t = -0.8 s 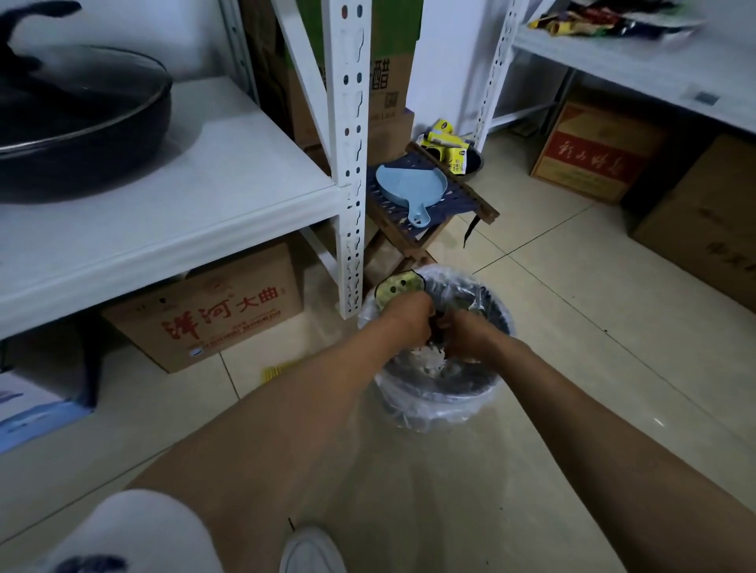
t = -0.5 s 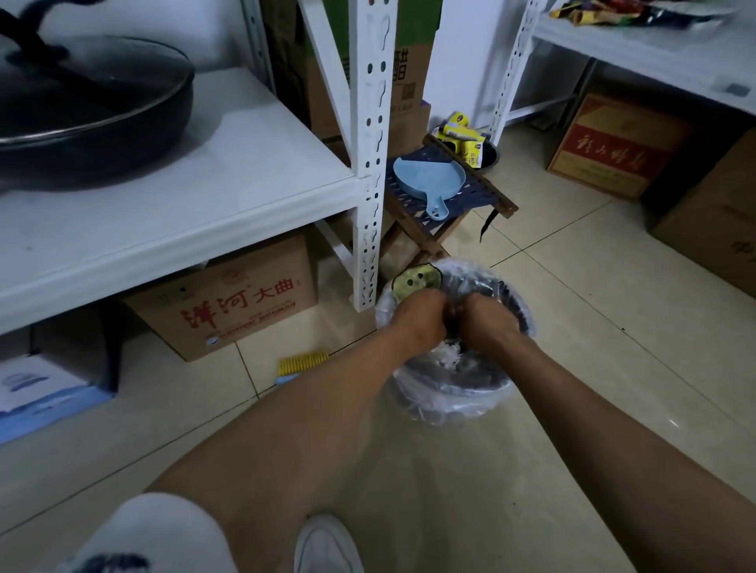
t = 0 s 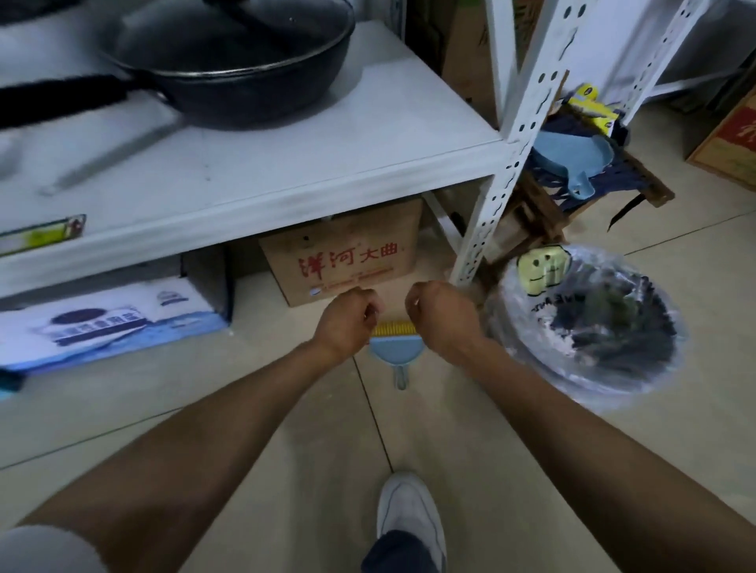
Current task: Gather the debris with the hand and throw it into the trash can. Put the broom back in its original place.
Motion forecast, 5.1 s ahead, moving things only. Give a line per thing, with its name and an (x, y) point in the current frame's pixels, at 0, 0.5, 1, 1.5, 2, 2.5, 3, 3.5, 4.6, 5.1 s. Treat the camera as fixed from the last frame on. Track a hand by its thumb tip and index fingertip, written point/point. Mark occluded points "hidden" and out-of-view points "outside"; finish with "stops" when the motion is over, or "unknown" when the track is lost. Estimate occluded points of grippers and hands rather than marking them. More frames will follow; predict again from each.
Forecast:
small blue hand broom with yellow bristles: (397, 346) (397, 346) (397, 346) (397, 346) (397, 346) (397, 346) (397, 346) (397, 346) (395, 347) (397, 328)
left hand: (371, 316)/(380, 315) (313, 403)/(320, 384) (326, 398)/(326, 395) (317, 387)/(317, 391) (324, 344)/(323, 346) (523, 265)/(512, 270) (576, 287)/(560, 279) (547, 281)/(563, 268) (389, 381)/(395, 391) (390, 367)/(400, 363)
right hand: (422, 300)/(419, 305) (362, 382)/(354, 370) (352, 376)/(354, 377) (364, 376)/(359, 369) (369, 338)/(368, 336) (558, 280)/(554, 293) (596, 296)/(593, 321) (591, 289)/(582, 279) (405, 368)/(415, 365) (400, 368)/(401, 367)

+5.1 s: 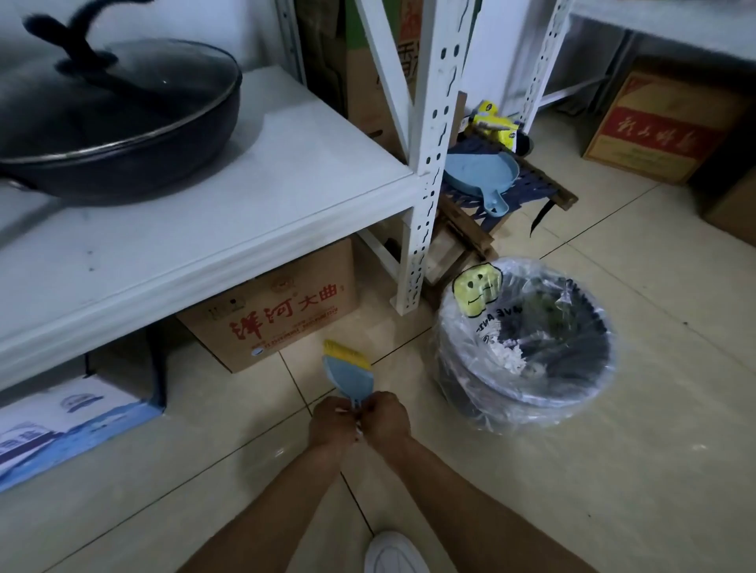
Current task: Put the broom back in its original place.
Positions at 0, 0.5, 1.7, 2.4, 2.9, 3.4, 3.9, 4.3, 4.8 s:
small blue hand broom with yellow bristles: (350, 376) (428, 273) (496, 154) (491, 165) stops
left hand: (349, 420)/(359, 414) (422, 325)/(429, 327) (500, 205)/(513, 189) (495, 207)/(491, 198) (490, 203)/(486, 191) (488, 204)/(486, 192) (490, 213)/(492, 207) (454, 283)/(440, 271) (459, 336)/(446, 338)
right hand: (361, 420)/(361, 416) (440, 327)/(430, 325) (511, 189)/(503, 183) (507, 195)/(504, 190) (508, 192)/(507, 185) (507, 193)/(500, 189) (539, 195)/(534, 190) (613, 280)/(611, 271) (616, 345)/(617, 338)

